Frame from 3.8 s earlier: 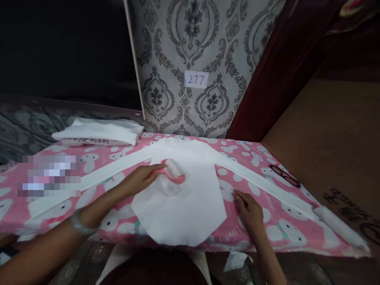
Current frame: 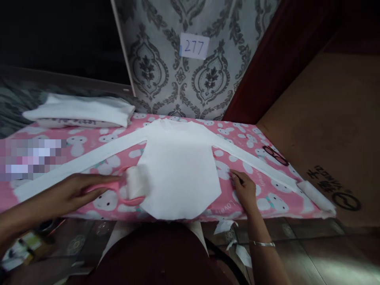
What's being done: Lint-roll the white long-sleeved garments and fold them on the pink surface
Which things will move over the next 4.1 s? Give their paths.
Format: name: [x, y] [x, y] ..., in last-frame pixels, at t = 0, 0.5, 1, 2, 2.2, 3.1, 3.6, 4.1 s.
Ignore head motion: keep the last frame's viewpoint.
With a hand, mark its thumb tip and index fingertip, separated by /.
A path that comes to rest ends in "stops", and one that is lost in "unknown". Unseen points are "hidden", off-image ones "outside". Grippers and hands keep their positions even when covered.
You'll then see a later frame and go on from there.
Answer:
pink-handled lint roller: [128, 186] [164, 175] [120, 182] [126, 163] [127, 160] [131, 162] [184, 156] [111, 183]
left hand: [107, 190]/[121, 179] [150, 179]/[162, 170] [109, 182]/[120, 170] unknown

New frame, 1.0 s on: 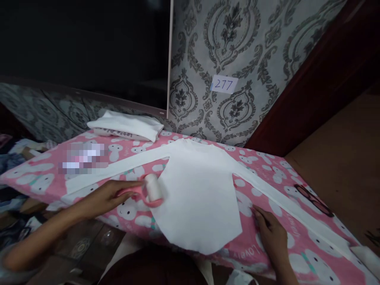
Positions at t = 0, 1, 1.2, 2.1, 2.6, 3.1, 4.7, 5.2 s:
pink-handled lint roller: [147, 191] [155, 174] [156, 172] [158, 175] [206, 178] [140, 190] [227, 216] [173, 209]

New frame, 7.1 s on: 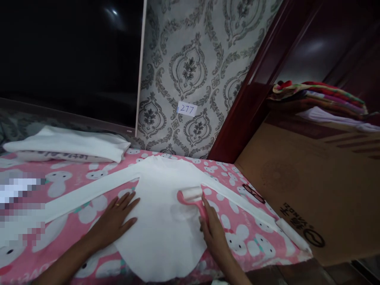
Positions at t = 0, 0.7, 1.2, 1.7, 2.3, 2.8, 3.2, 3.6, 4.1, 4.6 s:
pink-handled lint roller: [194, 199] [182, 161] [189, 175] [181, 180] [175, 170] [167, 174] [159, 157] [184, 195] [179, 174] [194, 168]
right hand: [199, 221]/[199, 202] [188, 165]/[186, 160] [195, 181]/[193, 174] [188, 185]/[185, 178] [183, 175]/[181, 168] [174, 180]/[171, 173] [165, 161]/[163, 156] [193, 203]/[188, 191] [186, 182]/[185, 173] [200, 173]/[198, 167]

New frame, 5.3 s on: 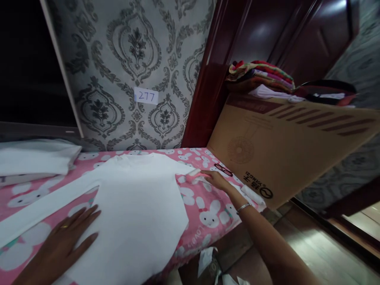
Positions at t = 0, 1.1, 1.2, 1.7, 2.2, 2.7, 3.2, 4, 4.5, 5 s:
pink-handled lint roller: [197, 176] [220, 177] [223, 178] [234, 181] [216, 182] [112, 191] [99, 184] outside outside outside
right hand: [206, 177]/[199, 172] [228, 178]/[222, 174] [232, 182]/[226, 177] [244, 184]/[238, 180] [226, 185]/[221, 182] [127, 186]/[117, 184] [113, 179]/[108, 174] outside [1, 238]/outside outside

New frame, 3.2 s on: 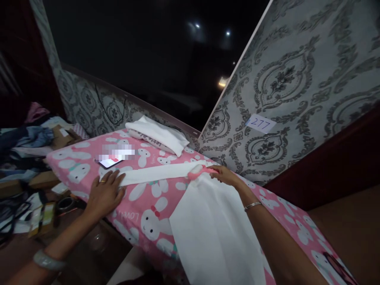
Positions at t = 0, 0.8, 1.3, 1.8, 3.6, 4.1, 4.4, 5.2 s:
pink-handled lint roller: [198, 172] [142, 175] [149, 177] [116, 168] hidden [209, 161] [212, 156] [214, 195]
left hand: [123, 186]/[123, 174] [91, 178]/[93, 171] [64, 185]/[64, 183] [34, 189]/[43, 185] [144, 184]/[146, 172] [145, 183]/[146, 172] stops
right hand: [210, 175]/[205, 168] [155, 169]/[145, 166] [163, 172]/[153, 167] [136, 169]/[127, 160] unknown

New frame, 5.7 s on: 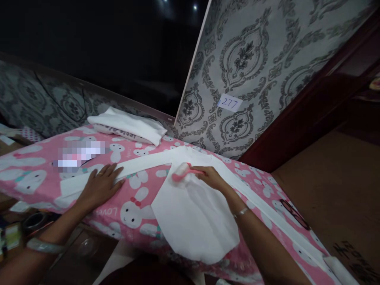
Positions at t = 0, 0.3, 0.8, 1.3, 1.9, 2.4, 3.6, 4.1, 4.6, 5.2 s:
pink-handled lint roller: [183, 172] [188, 184] [191, 197] [164, 178] [152, 191] [203, 188] [185, 164] [242, 235] [253, 198] [263, 176]
right hand: [197, 175]/[189, 167] [201, 187]/[192, 181] [206, 199]/[195, 191] [178, 187]/[170, 178] [169, 197]/[160, 187] [218, 193]/[208, 184] [194, 172]/[190, 164] [263, 253]/[249, 232] [271, 216]/[268, 202] [270, 187]/[270, 178]

